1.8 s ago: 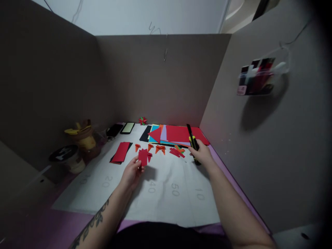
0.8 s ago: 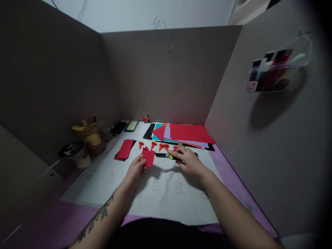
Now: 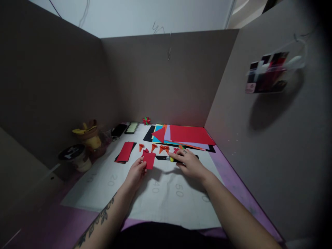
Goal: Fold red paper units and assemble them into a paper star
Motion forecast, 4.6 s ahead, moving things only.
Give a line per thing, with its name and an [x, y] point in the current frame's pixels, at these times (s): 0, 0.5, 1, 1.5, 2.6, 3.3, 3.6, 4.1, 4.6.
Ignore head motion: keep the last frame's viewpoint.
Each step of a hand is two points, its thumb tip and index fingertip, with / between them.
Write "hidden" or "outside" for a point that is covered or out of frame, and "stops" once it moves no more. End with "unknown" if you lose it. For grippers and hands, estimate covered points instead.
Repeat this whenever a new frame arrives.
black and yellow utility knife: [174, 159] [174, 160] [172, 161] [171, 159] [182, 153] [169, 157] [177, 163] [175, 165] [173, 166]
small red paper square: [149, 160] [149, 161] [155, 163] [152, 162] [149, 170] [154, 170] [152, 167] stops
left hand: [149, 162]/[149, 158] [149, 162]/[148, 159] [153, 166]/[152, 160] [158, 166]/[154, 160] [146, 167]/[149, 166] [154, 177]/[158, 164] [149, 164]/[151, 161] [146, 165]/[152, 165] [148, 166]/[154, 165]
right hand: [179, 163]/[168, 154] [180, 163]/[169, 155] [175, 165]/[166, 154] [172, 163]/[165, 153] [183, 158]/[177, 148] [170, 163]/[171, 151] [183, 168]/[176, 159] [181, 167]/[173, 161] [177, 168]/[169, 163]

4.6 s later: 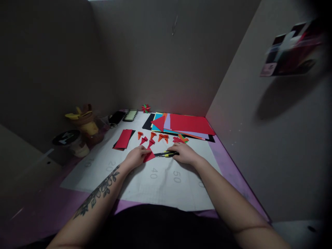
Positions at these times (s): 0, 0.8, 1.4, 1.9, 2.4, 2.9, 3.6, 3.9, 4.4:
black and yellow utility knife: [171, 154] [164, 155] [166, 157] [166, 159] [163, 162] [158, 167] [205, 142] [207, 144] [207, 144]
small red paper square: [149, 156] [149, 156] [150, 157] [149, 157] [149, 157] [149, 157] [148, 155] [149, 156] [156, 154]
right hand: [175, 156]/[167, 151] [166, 156]/[159, 152] [167, 158]/[161, 154] [167, 160]/[162, 156] [164, 162]/[160, 158] [160, 167]/[155, 163] [198, 139]/[200, 135] [166, 152]/[163, 146] [159, 158]/[159, 152]

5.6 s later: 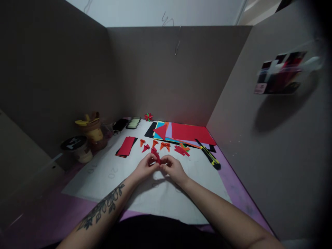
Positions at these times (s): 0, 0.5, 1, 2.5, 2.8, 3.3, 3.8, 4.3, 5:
left hand: [161, 164]/[157, 161] [161, 166]/[158, 163] [153, 158]/[153, 160] [161, 158]/[160, 157] [163, 161]/[160, 164] [163, 161]/[158, 167] [162, 162]/[158, 167] [163, 162]/[158, 167] [159, 158]/[158, 159]
right hand: [160, 165]/[161, 162] [160, 164]/[160, 163] [163, 161]/[163, 162] [166, 157]/[167, 159] [166, 157]/[168, 160] [166, 157]/[170, 161] [166, 157]/[170, 161] [166, 157]/[170, 160] [169, 155]/[174, 154]

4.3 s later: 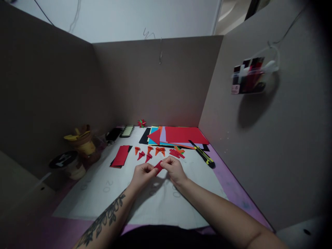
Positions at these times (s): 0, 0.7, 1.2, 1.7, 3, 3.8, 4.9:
left hand: [158, 168]/[154, 174] [154, 165]/[153, 166] [155, 165]/[150, 171] [155, 165]/[150, 170] [155, 165]/[150, 162] [157, 165]/[150, 164] [160, 169]/[156, 160]
right hand: [161, 163]/[166, 166] [164, 160]/[168, 159] [164, 161]/[169, 160] [164, 161]/[169, 159] [161, 164]/[164, 154] [164, 156]/[166, 160] [160, 166]/[163, 169]

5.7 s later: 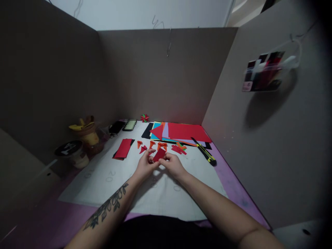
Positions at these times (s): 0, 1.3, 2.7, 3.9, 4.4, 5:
small red paper square: [159, 156] [162, 161] [161, 157] [157, 163] [160, 160] [159, 160]
small folded red paper piece: hidden hidden hidden [167, 151] [176, 150] [177, 149]
left hand: [162, 162]/[156, 152] [163, 169]/[162, 161] [161, 161]/[158, 160] [163, 167]/[158, 160] [161, 166]/[158, 161] [157, 163]/[158, 156]
right hand: [160, 160]/[162, 162] [167, 155]/[169, 157] [164, 156]/[168, 160] [167, 152]/[171, 158] [172, 148]/[175, 153] [165, 158]/[166, 156]

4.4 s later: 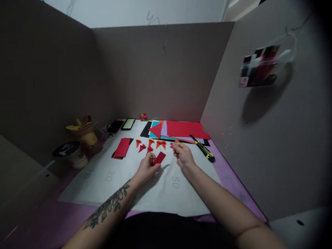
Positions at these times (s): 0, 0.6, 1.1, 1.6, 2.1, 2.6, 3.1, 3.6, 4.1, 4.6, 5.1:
small red paper square: [159, 158] [158, 158] [159, 157] [163, 159] [162, 162] [156, 154] [159, 151] stops
left hand: [160, 164]/[157, 159] [156, 161]/[157, 154] [156, 162]/[159, 157] [158, 163]/[160, 157] [161, 165]/[160, 155] [157, 158]/[152, 151] [158, 158]/[155, 152] [159, 158]/[158, 155] stops
right hand: [171, 146]/[174, 151] [164, 156]/[165, 154] [163, 156]/[164, 155] [165, 161]/[163, 156] [163, 158]/[163, 152] [161, 162]/[159, 160] [164, 155]/[164, 157] [163, 155]/[164, 157] stops

